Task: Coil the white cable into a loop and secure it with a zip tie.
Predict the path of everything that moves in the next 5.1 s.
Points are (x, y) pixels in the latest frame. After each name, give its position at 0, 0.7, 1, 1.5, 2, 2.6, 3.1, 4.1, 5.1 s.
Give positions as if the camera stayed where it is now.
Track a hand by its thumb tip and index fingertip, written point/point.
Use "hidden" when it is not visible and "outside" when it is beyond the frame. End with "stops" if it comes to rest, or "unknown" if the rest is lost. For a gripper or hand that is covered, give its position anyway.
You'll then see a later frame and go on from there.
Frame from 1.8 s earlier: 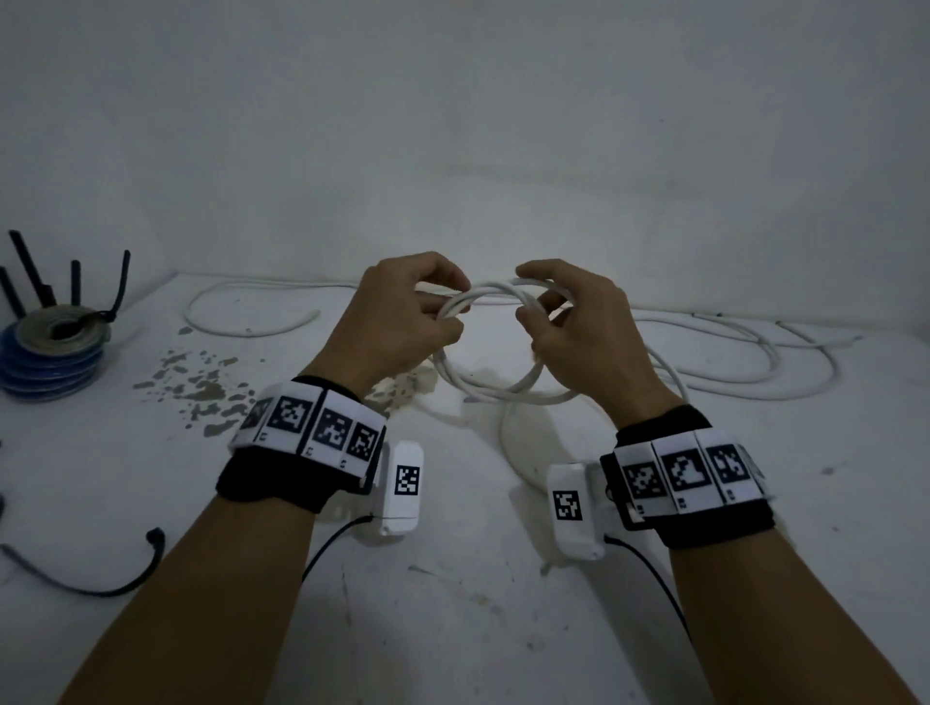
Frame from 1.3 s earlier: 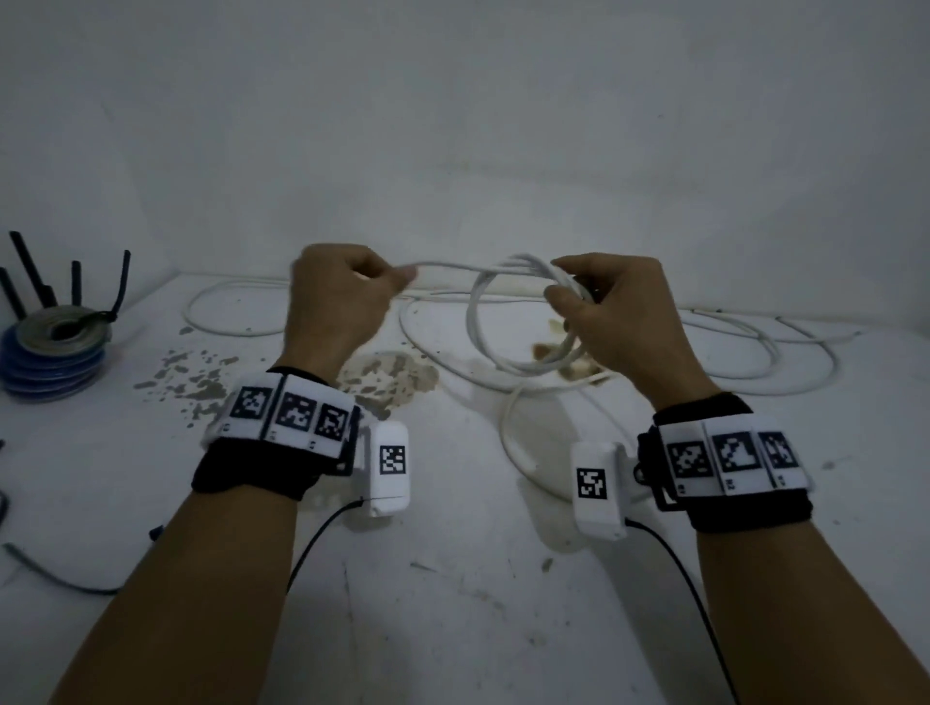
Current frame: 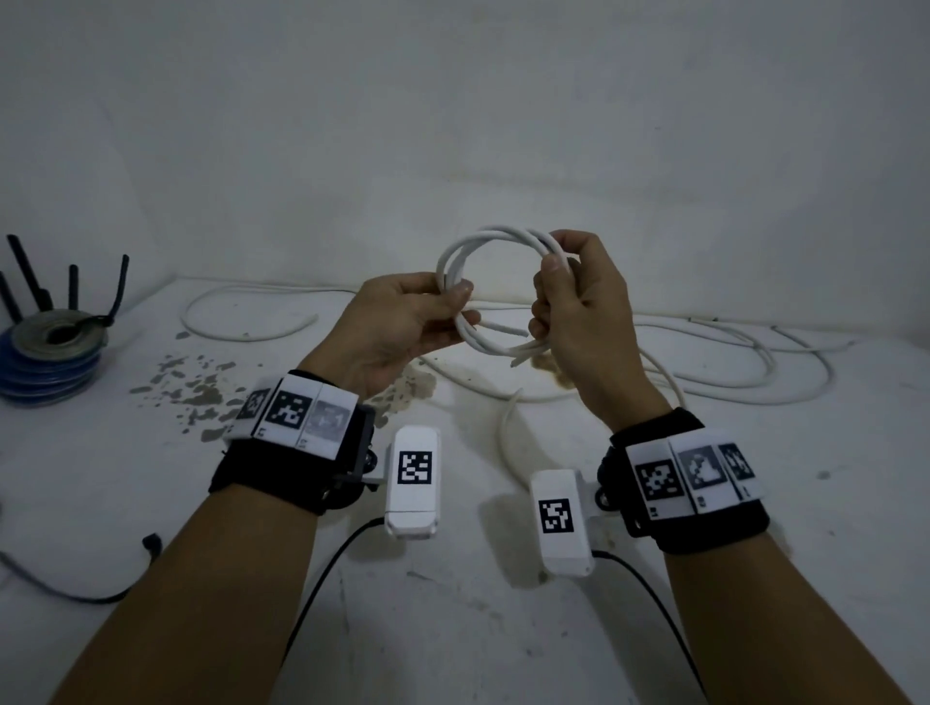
white cable: (501, 291) (488, 320) (517, 285) (522, 289) (495, 303) (496, 307) (485, 295) (525, 281) (442, 219)
left hand: (467, 289)/(471, 293) (452, 309)/(464, 265) (440, 321)/(459, 308) (439, 316)/(452, 314) (443, 307)/(461, 303) (463, 326)/(475, 320) (460, 279)/(425, 283) (497, 338)/(481, 310) (469, 287)/(442, 285)
right hand: (552, 254)/(538, 247) (532, 277)/(523, 280) (579, 252)/(564, 255) (576, 252)/(565, 254) (543, 263)/(535, 272) (540, 267)/(531, 271) (508, 282)/(517, 261) (565, 249)/(554, 257) (494, 274)/(502, 248)

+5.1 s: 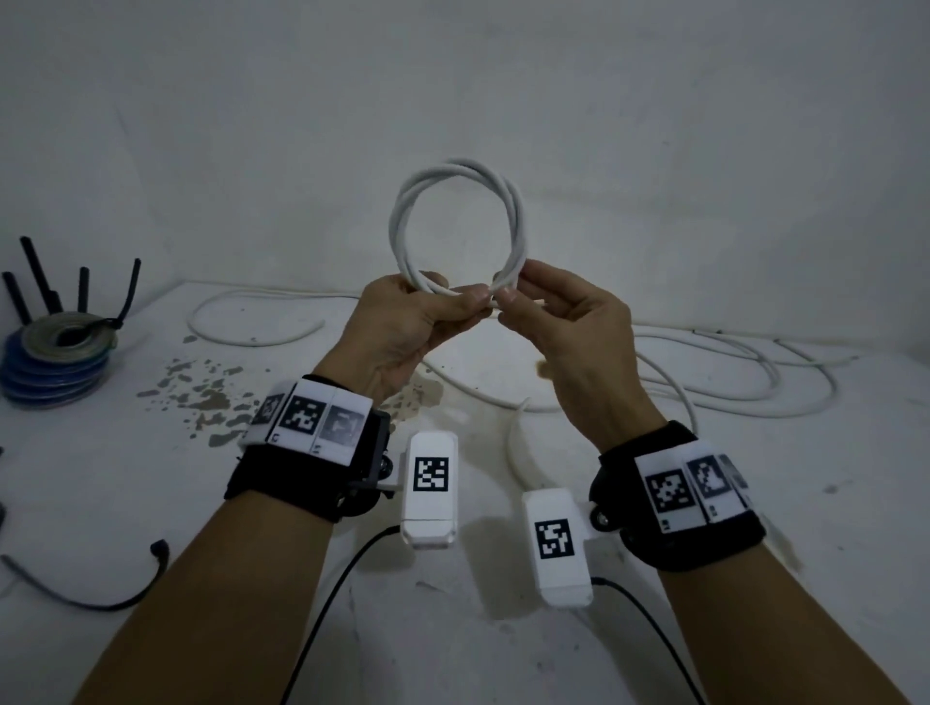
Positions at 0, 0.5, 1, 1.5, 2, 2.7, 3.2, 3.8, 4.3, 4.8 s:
white cable: (458, 230) (474, 288) (467, 358) (472, 355) (448, 358) outside (154, 524) (297, 565) (288, 563) (285, 598)
black zip tie: (96, 606) (96, 606) (96, 606) (96, 606) (96, 606) (46, 597) (88, 618) (297, 521) (290, 504) (343, 508)
left hand: (482, 297)/(456, 294) (470, 287)/(436, 248) (502, 304)/(507, 291) (495, 308)/(496, 276) (434, 294)/(453, 275) outside (100, 417)/(141, 440) (276, 459)/(287, 466) (275, 457)/(294, 448) (310, 468)/(350, 456)
right hand: (509, 285)/(516, 260) (556, 263)/(559, 255) (501, 289)/(512, 291) (504, 313)/(499, 296) (471, 306)/(456, 292) (135, 603)/(130, 586) (204, 577)/(192, 586) (394, 553)/(381, 577) (379, 534)/(343, 513) (370, 451)/(393, 411)

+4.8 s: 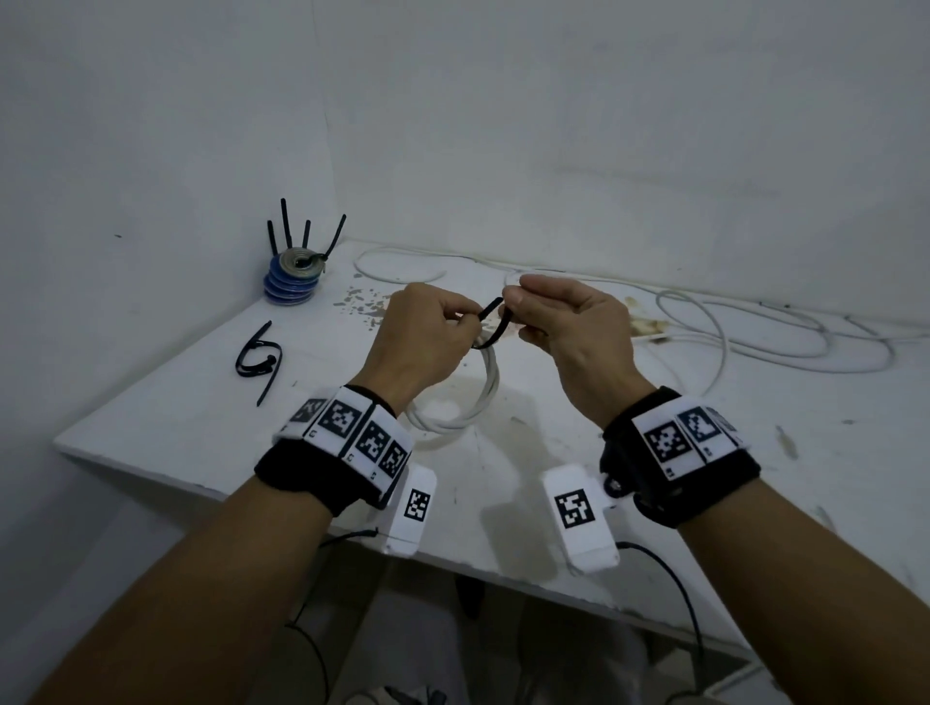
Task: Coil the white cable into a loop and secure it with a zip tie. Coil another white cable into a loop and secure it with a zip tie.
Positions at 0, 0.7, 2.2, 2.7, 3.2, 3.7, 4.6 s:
white cable: (452, 381) (461, 383) (429, 397) (326, 319) (155, 390) (158, 391) hidden
black zip tie: (494, 323) (487, 323) (465, 298) (298, 244) (141, 336) (149, 336) hidden
left hand: (471, 314)/(490, 314) (478, 309)/(494, 336) (461, 312)/(471, 338) (312, 266)/(299, 285) (120, 370)/(121, 367) (144, 369)/(139, 349) (597, 391)/(607, 357)
right hand: (510, 296)/(520, 283) (491, 302)/(486, 308) (459, 268)/(459, 300) (375, 305)/(380, 332) (195, 377)/(203, 385) (211, 364)/(241, 390) (637, 401)/(616, 396)

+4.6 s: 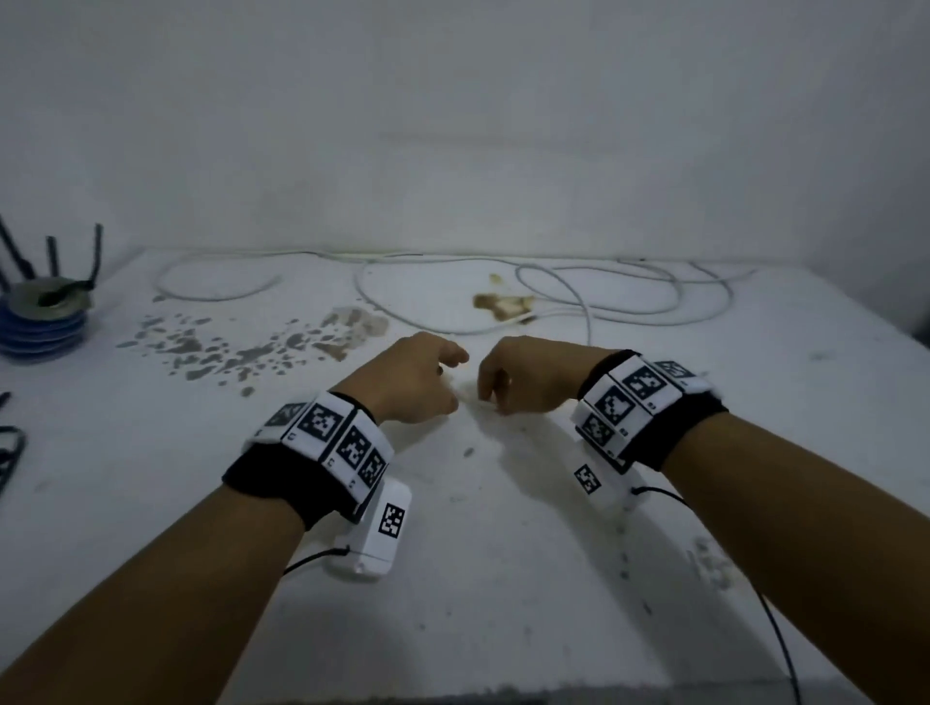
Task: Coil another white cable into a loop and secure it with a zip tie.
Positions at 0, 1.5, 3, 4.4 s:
white cable: (501, 323) (419, 346) (434, 373) (399, 347)
left hand: (455, 402)/(465, 357) (341, 272)/(356, 279) (368, 327)/(386, 330) (304, 352)/(328, 350)
right hand: (501, 402)/(481, 399) (424, 277)/(439, 332) (401, 304)/(429, 329) (375, 299)/(403, 324)

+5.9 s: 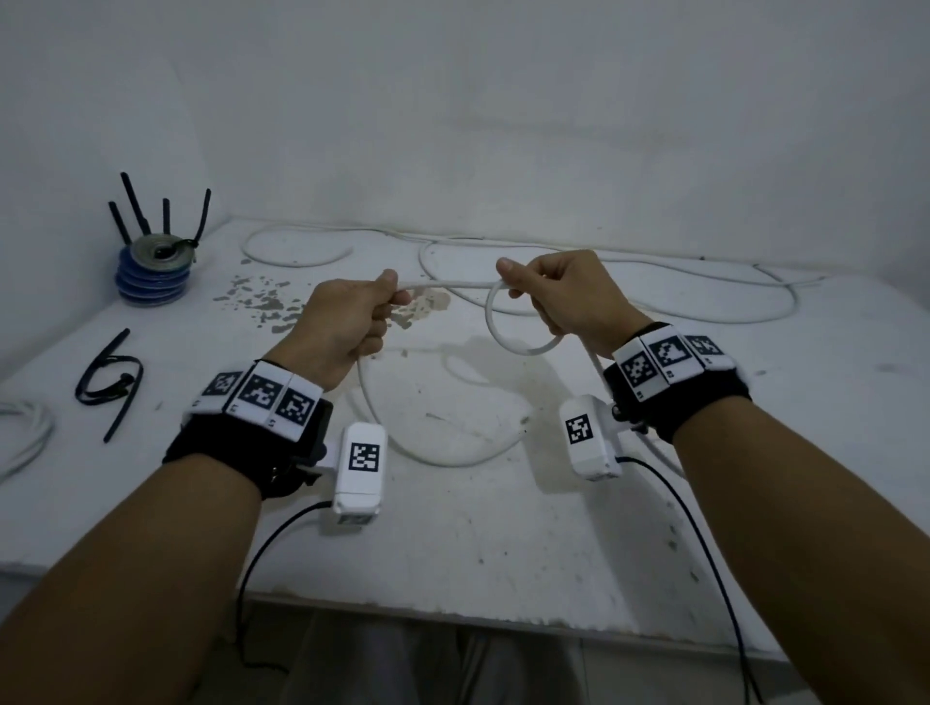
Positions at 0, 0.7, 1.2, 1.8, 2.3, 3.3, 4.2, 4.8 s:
white cable: (494, 327) (462, 309) (452, 347) (453, 337) (460, 351) (459, 362) (464, 348) (468, 340)
left hand: (393, 271)/(408, 305) (367, 315)/(370, 307) (438, 294)/(425, 261) (408, 271)/(425, 271) (452, 282)/(460, 283) (450, 305)/(455, 297) (451, 262)/(435, 294) (435, 286)/(428, 315)
right hand: (501, 256)/(514, 299) (508, 253)/(494, 296) (485, 273)/(474, 307) (457, 309)/(480, 312) (486, 293)/(468, 291) (476, 313)/(460, 327) (552, 236)/(549, 252) (542, 275)/(533, 270)

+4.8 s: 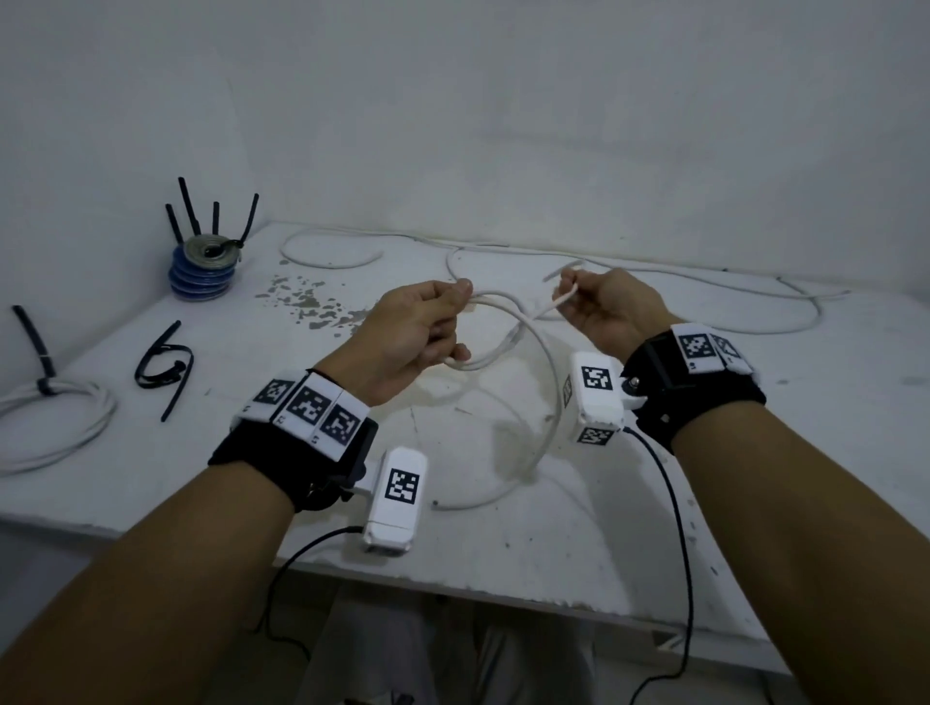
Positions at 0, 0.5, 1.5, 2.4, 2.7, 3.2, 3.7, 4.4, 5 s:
white cable: (498, 339) (482, 338) (481, 349) (465, 347) (474, 352) (482, 373) (497, 360) (516, 328) (487, 329)
left hand: (472, 286)/(465, 312) (475, 289)/(470, 303) (457, 284)/(477, 294) (439, 292)/(462, 308) (455, 318)/(487, 316) (447, 359)/(475, 360) (444, 358)/(477, 357) (397, 328)/(418, 323) (437, 311)/(464, 317)
right hand: (569, 280)/(561, 275) (492, 284)/(490, 286) (482, 288)/(495, 307) (520, 309)/(512, 309) (475, 324)/(494, 322) (456, 338)/(488, 330) (480, 325)/(497, 327) (525, 265)/(510, 297) (486, 334)/(491, 340)

